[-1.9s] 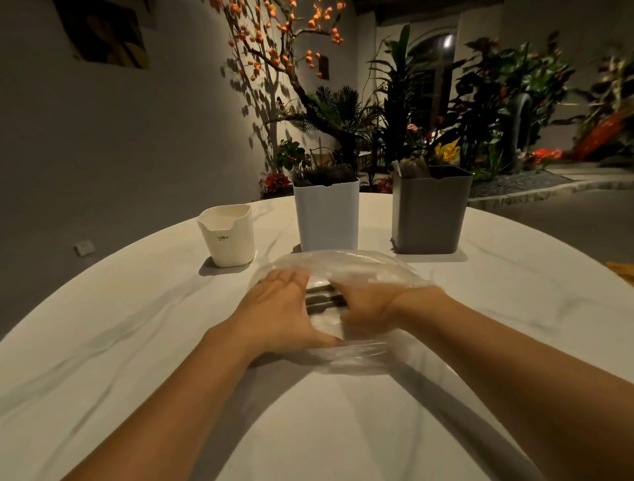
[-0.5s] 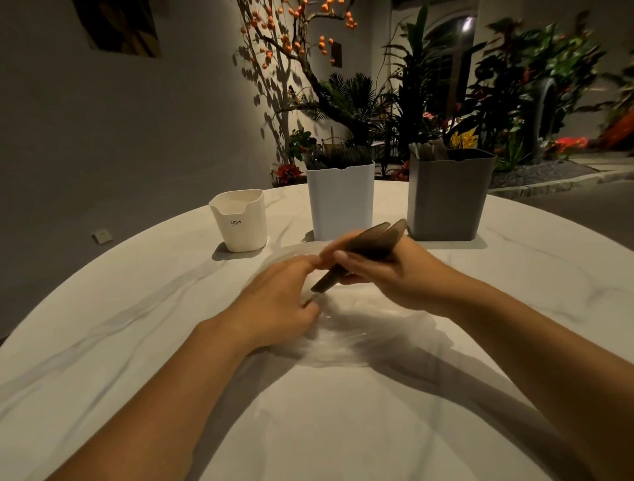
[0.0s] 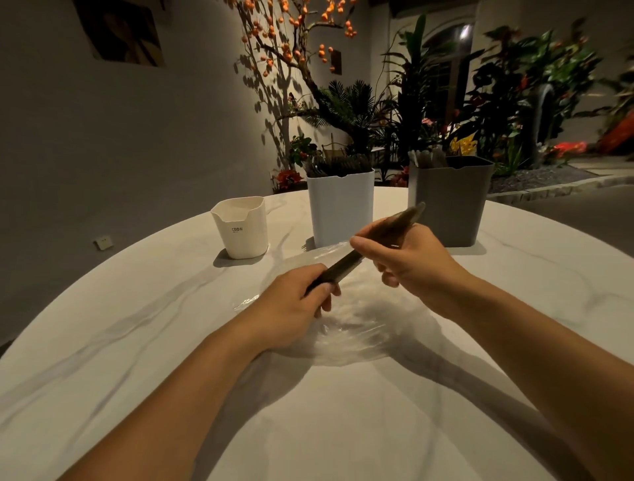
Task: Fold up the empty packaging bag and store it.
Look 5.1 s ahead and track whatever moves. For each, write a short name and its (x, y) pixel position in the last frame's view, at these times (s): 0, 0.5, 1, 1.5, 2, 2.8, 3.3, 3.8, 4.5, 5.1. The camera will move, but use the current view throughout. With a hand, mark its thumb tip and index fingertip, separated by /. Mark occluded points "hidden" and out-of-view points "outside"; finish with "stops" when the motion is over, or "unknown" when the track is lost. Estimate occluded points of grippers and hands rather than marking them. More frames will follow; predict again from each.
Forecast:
bunch of dark plastic knives: (365, 250) (358, 245) (347, 253) (358, 243) (386, 170) (464, 87) (451, 131) (443, 150) hidden hidden
left hand: (332, 283)/(342, 290) (339, 275)/(353, 282) (360, 268)/(363, 246) (365, 243)/(385, 250) (384, 160)/(408, 172) (467, 91)/(477, 101) (430, 107)/(449, 113) (415, 95)/(434, 118) (380, 264)/(370, 285) (353, 318)/(342, 278)
right hand: (352, 242)/(354, 241) (361, 233)/(357, 224) (337, 238)/(333, 232) (335, 181)/(332, 180) (371, 119)/(361, 108) (469, 66)/outside (453, 126)/(446, 91) (458, 127)/(439, 123) (396, 293)/(384, 300) (349, 316)/(343, 286)

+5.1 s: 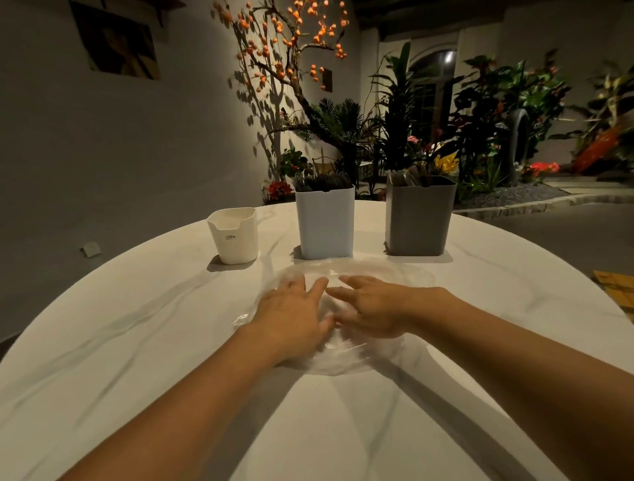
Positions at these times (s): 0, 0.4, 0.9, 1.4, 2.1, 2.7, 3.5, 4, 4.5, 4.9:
clear plastic packaging bag: (337, 315) (330, 310) (330, 308) (325, 290) (336, 286) (340, 280) (326, 290) (313, 296) (318, 306) (312, 309)
left hand: (331, 315)/(323, 281) (324, 304)/(321, 304) (306, 290)/(310, 292) (291, 306)/(300, 307) (315, 311)/(303, 295) (300, 312)/(308, 299) (309, 323)/(301, 300) (304, 322)/(296, 285) (308, 279)/(297, 297) (308, 308)/(313, 289)
right hand: (328, 313)/(324, 288) (324, 298)/(337, 291) (326, 310)/(322, 299) (302, 322)/(287, 319) (326, 309)/(316, 292) (326, 311)/(324, 302) (321, 288)/(312, 282) (321, 278)/(312, 287) (337, 291)/(329, 297) (322, 275)/(316, 269)

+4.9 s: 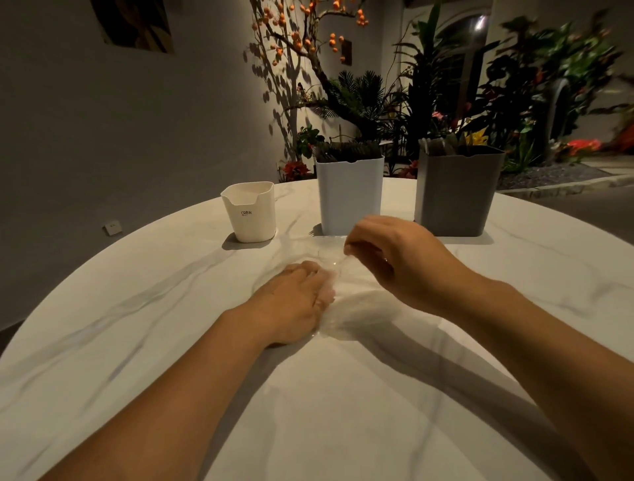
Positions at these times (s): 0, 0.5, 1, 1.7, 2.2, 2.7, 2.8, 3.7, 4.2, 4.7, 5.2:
clear plastic packaging bag: (342, 293) (352, 298) stops
clear plastic spoons: hidden (363, 277) (349, 236) (328, 235) (342, 260) (345, 263) (343, 265) (337, 233) (249, 148) (238, 164) (252, 193)
left hand: (332, 291)/(337, 271) (357, 302)/(340, 294) (307, 234)/(313, 250) (326, 236)/(334, 233) (329, 233)/(342, 235) (336, 235)/(342, 232) (325, 233)/(333, 233) (330, 207)/(329, 189) (243, 130)/(245, 128) (233, 149)/(233, 146) (241, 182)/(250, 177)
right hand: (350, 254)/(344, 248) (361, 263)/(357, 274) (358, 234)/(354, 240) (334, 247)/(339, 239) (335, 260)/(334, 259) (349, 233)/(348, 236) (348, 230)/(349, 238) (328, 201)/(328, 190) (247, 126)/(243, 113) (241, 152)/(241, 144) (259, 183)/(252, 185)

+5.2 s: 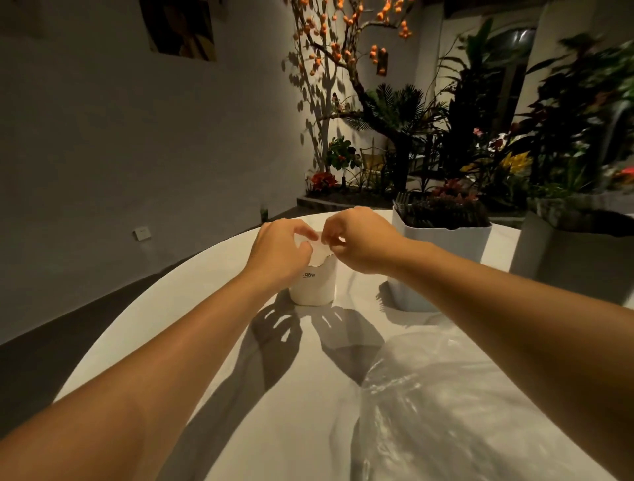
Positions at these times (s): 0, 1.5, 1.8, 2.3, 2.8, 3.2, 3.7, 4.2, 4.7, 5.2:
clear plastic packaging bag: (451, 412) (441, 389) (450, 405) (449, 385) (505, 375) (458, 354) (514, 346) outside outside hidden
left hand: (306, 240)/(317, 234) (508, 450)/(473, 437) outside/(484, 363) (476, 408)/(461, 370) outside/(546, 377) (481, 377)/(471, 384) (574, 402)/(551, 374) outside unknown
right hand: (329, 243)/(320, 243) (469, 450)/(452, 432) (494, 427)/(463, 420) (501, 453)/(458, 362) (508, 372)/(481, 381) (500, 372)/(473, 380) (551, 375)/(556, 350) outside unknown

